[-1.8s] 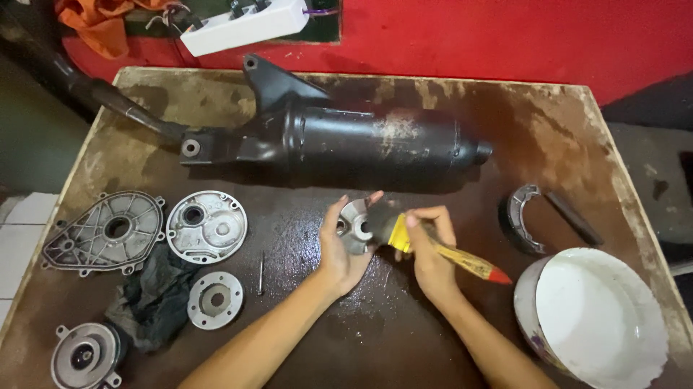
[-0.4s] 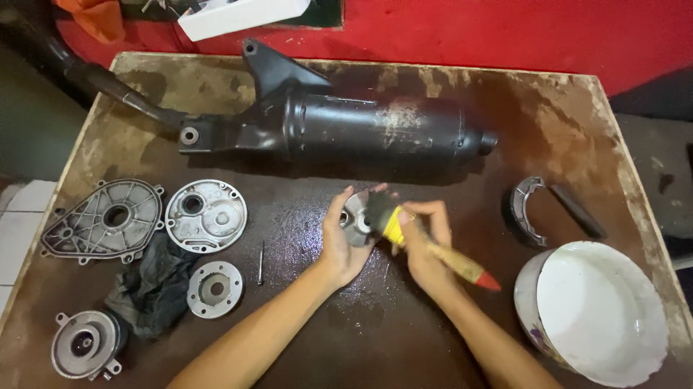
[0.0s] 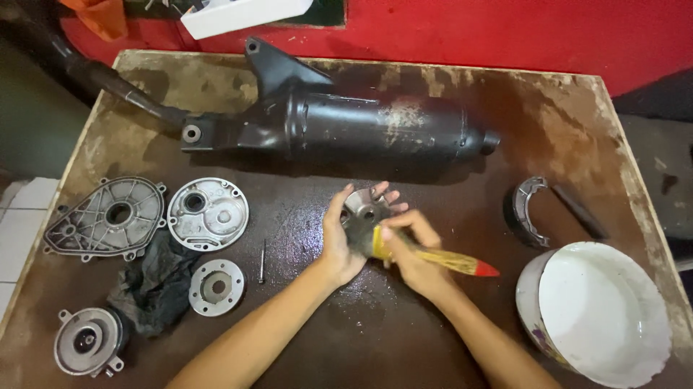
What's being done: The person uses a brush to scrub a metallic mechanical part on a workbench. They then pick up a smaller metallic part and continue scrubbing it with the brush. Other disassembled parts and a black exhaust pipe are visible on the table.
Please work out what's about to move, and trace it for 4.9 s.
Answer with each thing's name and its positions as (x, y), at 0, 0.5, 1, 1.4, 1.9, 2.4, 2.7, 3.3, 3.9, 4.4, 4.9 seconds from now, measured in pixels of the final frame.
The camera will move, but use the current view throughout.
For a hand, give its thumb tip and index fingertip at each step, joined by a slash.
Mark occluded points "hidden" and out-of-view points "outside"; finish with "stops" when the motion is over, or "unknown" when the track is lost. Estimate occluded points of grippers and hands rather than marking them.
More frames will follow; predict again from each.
yellow paintbrush with red tip: (422, 255) (419, 259) (433, 248) (432, 242) (421, 251) (423, 258) (428, 264) (434, 261) (438, 239) (429, 250) (422, 249)
small round metal plate with holes: (365, 216) (369, 219) (367, 218) (360, 214) (362, 214) (359, 215) (361, 217) (362, 213) (381, 207) stops
left hand: (347, 186)/(387, 186) (351, 187)/(391, 187) (351, 187)/(389, 189) (345, 186)/(383, 186) (340, 183)/(383, 184) (334, 187)/(373, 196) (326, 188)/(375, 201) (352, 193)/(368, 195) (349, 188)/(391, 180) (353, 185)/(387, 184) (359, 178)/(389, 180)
right hand: (385, 234)/(388, 230) (379, 240)/(381, 233) (401, 222)/(405, 219) (403, 214)/(406, 211) (385, 233)/(389, 231) (384, 239)/(389, 234) (398, 237)/(403, 233) (413, 231)/(420, 226) (413, 210)/(417, 206) (399, 221)/(403, 221) (387, 227)/(395, 221)

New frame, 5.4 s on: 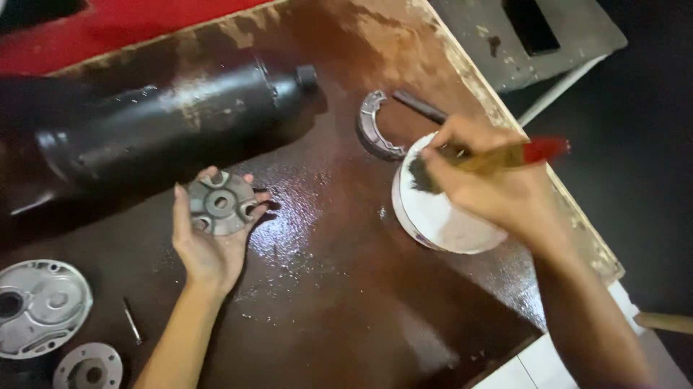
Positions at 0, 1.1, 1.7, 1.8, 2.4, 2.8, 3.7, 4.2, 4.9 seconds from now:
yellow paintbrush with red tip: (487, 162) (281, 205) (277, 227) (290, 202) (289, 201) (277, 221) (291, 201) (281, 220) (288, 197)
small round metal plate with holes: (222, 203) (211, 205) stops
left hand: (174, 187)/(216, 174) (172, 187)/(213, 166) (168, 190)/(211, 170) (166, 191)/(210, 170) (165, 191)/(208, 169) (160, 192)/(219, 167) (146, 196)/(204, 166) (142, 199)/(201, 167) (146, 197)/(207, 168)
right hand: (428, 163)/(434, 166) (240, 184)/(243, 182) (238, 205)/(240, 200) (247, 207)/(250, 205) (244, 198)/(248, 192) (232, 212)/(234, 202) (248, 202)/(249, 196) (235, 218)/(238, 211) (249, 188)/(250, 180)

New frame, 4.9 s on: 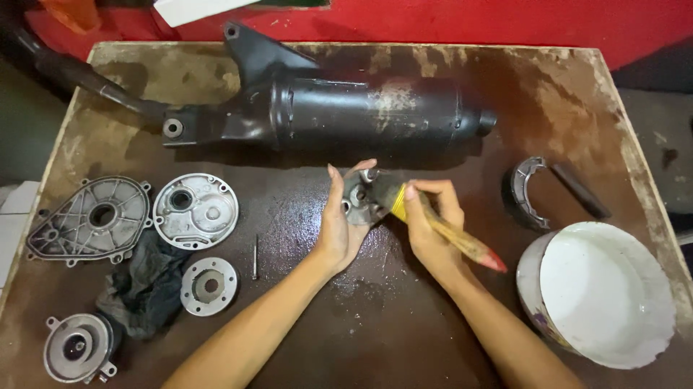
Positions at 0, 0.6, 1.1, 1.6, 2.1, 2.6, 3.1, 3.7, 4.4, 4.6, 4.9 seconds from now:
yellow paintbrush with red tip: (433, 220) (430, 218) (424, 224) (416, 238) (429, 230) (422, 220) (425, 225) (429, 222) (411, 234) (414, 238) (406, 240)
right hand: (402, 197)/(407, 191) (402, 195)/(405, 191) (384, 211)/(386, 209) (384, 211)/(390, 206) (409, 195)/(413, 187) (390, 200)/(393, 189) (389, 202)/(390, 200) (403, 192)/(407, 187) (374, 214)/(376, 208) (387, 203)/(390, 192) (377, 210)/(379, 194)

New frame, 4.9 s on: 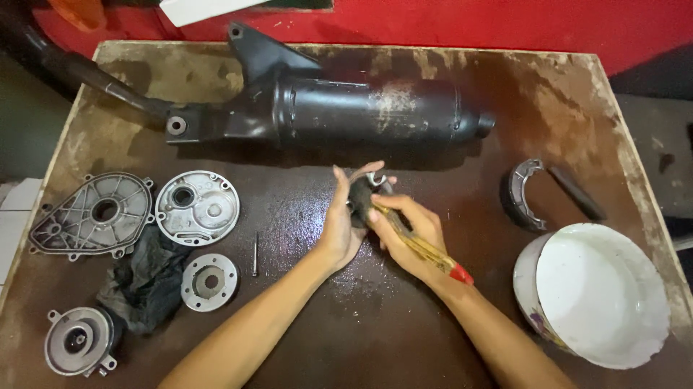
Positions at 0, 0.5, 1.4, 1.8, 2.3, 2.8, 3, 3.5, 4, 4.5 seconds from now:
yellow paintbrush with red tip: (407, 239) (417, 231) (414, 234) (423, 226) (415, 232) (415, 235) (431, 218) (433, 217) (434, 214) (270, 219)
small round metal plate with holes: (369, 199) (370, 201) (359, 196) (359, 196) (363, 197) (365, 196) (364, 197) (360, 198) (366, 202) (220, 228)
left hand: (332, 169)/(381, 165) (334, 171)/(386, 165) (325, 167)/(365, 158) (327, 169)/(366, 161) (335, 168)/(371, 162) (335, 169)/(372, 161) (338, 168)/(375, 162) (335, 169)/(374, 162) (337, 171)/(375, 166) (182, 197)/(233, 193)
right hand: (379, 209)/(381, 193) (393, 198)/(396, 182) (385, 206)/(386, 195) (383, 206)/(381, 199) (376, 215)/(377, 209) (392, 201)/(395, 197) (403, 191)/(405, 188) (393, 198)/(395, 198) (397, 208)/(393, 212) (233, 219)/(233, 216)

